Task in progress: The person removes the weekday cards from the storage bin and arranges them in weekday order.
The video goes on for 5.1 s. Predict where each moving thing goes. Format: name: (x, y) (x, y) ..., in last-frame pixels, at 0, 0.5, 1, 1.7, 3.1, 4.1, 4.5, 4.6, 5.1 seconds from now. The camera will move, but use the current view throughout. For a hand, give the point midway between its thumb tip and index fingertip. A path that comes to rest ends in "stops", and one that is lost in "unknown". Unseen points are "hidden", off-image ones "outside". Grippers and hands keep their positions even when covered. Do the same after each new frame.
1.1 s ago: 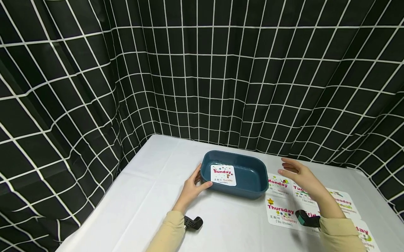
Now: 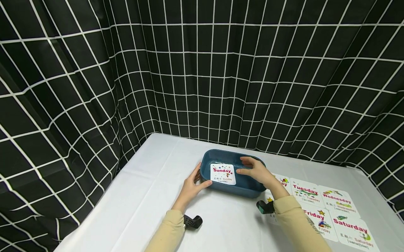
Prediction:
Sunday card: (223, 174) (223, 174) (223, 174) (223, 174) (225, 177) (226, 173) (231, 171) (232, 171) (237, 168)

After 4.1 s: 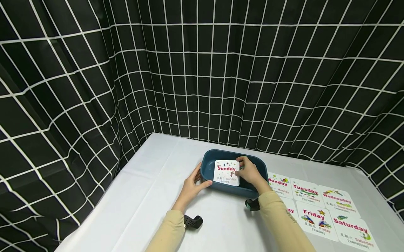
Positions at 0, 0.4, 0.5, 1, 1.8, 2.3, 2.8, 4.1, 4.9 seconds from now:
Sunday card: (227, 173) (231, 172) (233, 171) (238, 168) (249, 181) (261, 196) (270, 213) (286, 245) hidden
right hand: (240, 167) (246, 165) (247, 164) (254, 163) (267, 175) (279, 191) (288, 207) (303, 238) unknown

